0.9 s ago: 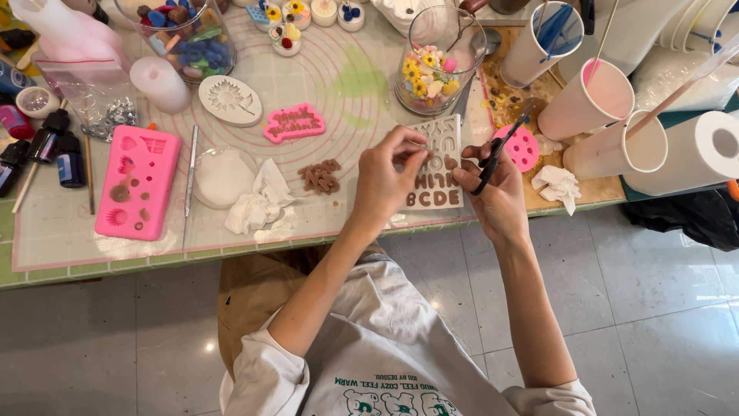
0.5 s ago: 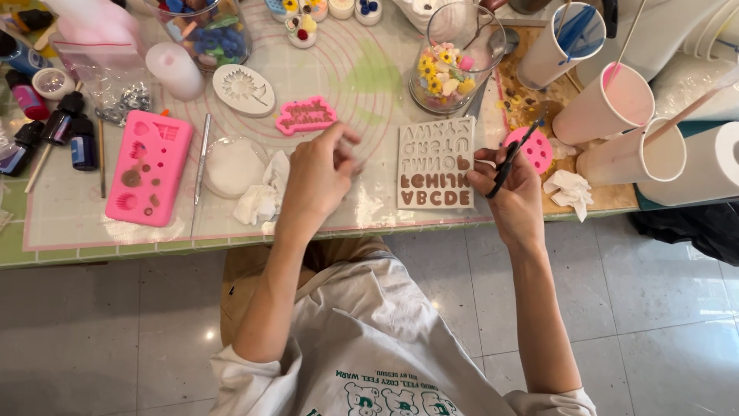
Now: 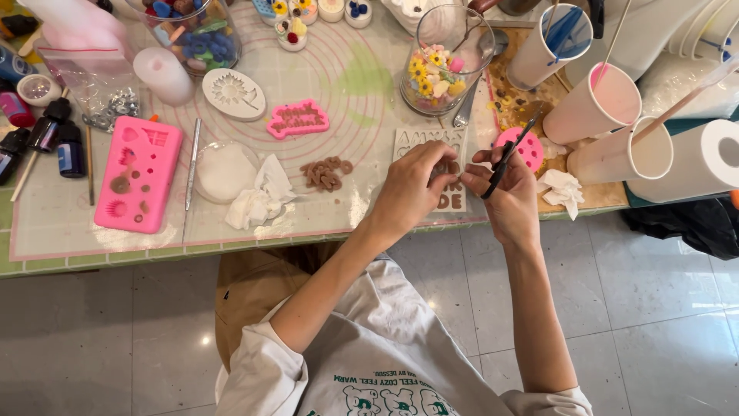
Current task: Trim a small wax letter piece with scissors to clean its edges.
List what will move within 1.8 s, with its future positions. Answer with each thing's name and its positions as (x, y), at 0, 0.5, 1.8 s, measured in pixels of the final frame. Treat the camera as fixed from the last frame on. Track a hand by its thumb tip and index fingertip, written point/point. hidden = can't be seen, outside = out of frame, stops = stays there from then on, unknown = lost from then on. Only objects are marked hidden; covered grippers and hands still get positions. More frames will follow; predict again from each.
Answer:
black scissors: (505, 162) (517, 167) (445, 161)
silver craft knife: (191, 176) (191, 176) (303, 185)
small brown wax letter: (454, 169) (436, 160) hidden
left hand: (455, 176)/(453, 157) (430, 163)/(429, 158) (342, 173)/(333, 170)
right hand: (470, 178)/(493, 163) (485, 165)/(501, 161) (393, 176)/(394, 153)

